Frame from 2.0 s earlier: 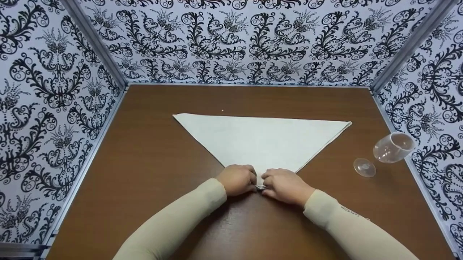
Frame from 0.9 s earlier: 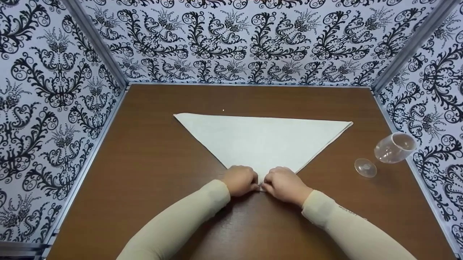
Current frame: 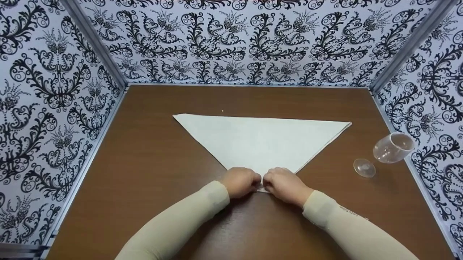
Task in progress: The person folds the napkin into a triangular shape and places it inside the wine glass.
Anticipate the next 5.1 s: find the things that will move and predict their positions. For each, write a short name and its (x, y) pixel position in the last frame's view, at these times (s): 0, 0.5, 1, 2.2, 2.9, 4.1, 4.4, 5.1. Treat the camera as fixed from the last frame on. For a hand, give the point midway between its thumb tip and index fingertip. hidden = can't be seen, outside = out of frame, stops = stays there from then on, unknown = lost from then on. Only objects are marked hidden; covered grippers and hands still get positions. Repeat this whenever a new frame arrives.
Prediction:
left hand: (258, 190) (257, 193) (256, 189) (255, 183) (252, 187) (252, 178) (250, 179) (253, 182)
right hand: (268, 190) (267, 196) (266, 191) (267, 185) (269, 188) (273, 182) (277, 181) (271, 181)

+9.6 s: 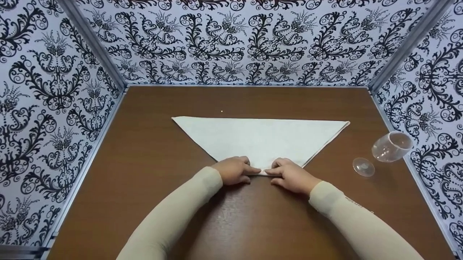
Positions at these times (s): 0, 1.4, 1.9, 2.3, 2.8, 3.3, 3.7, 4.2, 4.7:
left hand: (258, 179) (252, 168) (252, 170) (255, 172) (256, 173) (255, 173) (255, 172) (254, 167) (250, 166)
right hand: (267, 178) (272, 170) (272, 171) (271, 173) (272, 173) (272, 174) (272, 173) (274, 170) (275, 168)

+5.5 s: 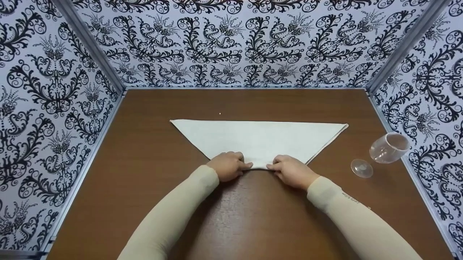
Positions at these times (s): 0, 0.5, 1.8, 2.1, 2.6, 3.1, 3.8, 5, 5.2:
left hand: (250, 171) (251, 171) (246, 164) (246, 169) (246, 169) (247, 165) (246, 162) (238, 162) (233, 162)
right hand: (271, 172) (272, 172) (277, 166) (272, 165) (272, 168) (272, 168) (275, 164) (278, 162) (279, 163)

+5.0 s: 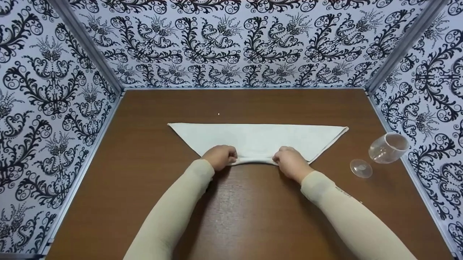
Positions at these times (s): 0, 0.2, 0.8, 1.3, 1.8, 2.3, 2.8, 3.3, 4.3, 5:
left hand: (237, 162) (232, 163) (247, 165) (254, 166) (257, 165) (256, 162) (254, 159) (249, 158) (254, 160) (254, 159)
right hand: (277, 162) (279, 164) (270, 167) (267, 166) (267, 166) (268, 166) (270, 162) (270, 159) (269, 163) (268, 162)

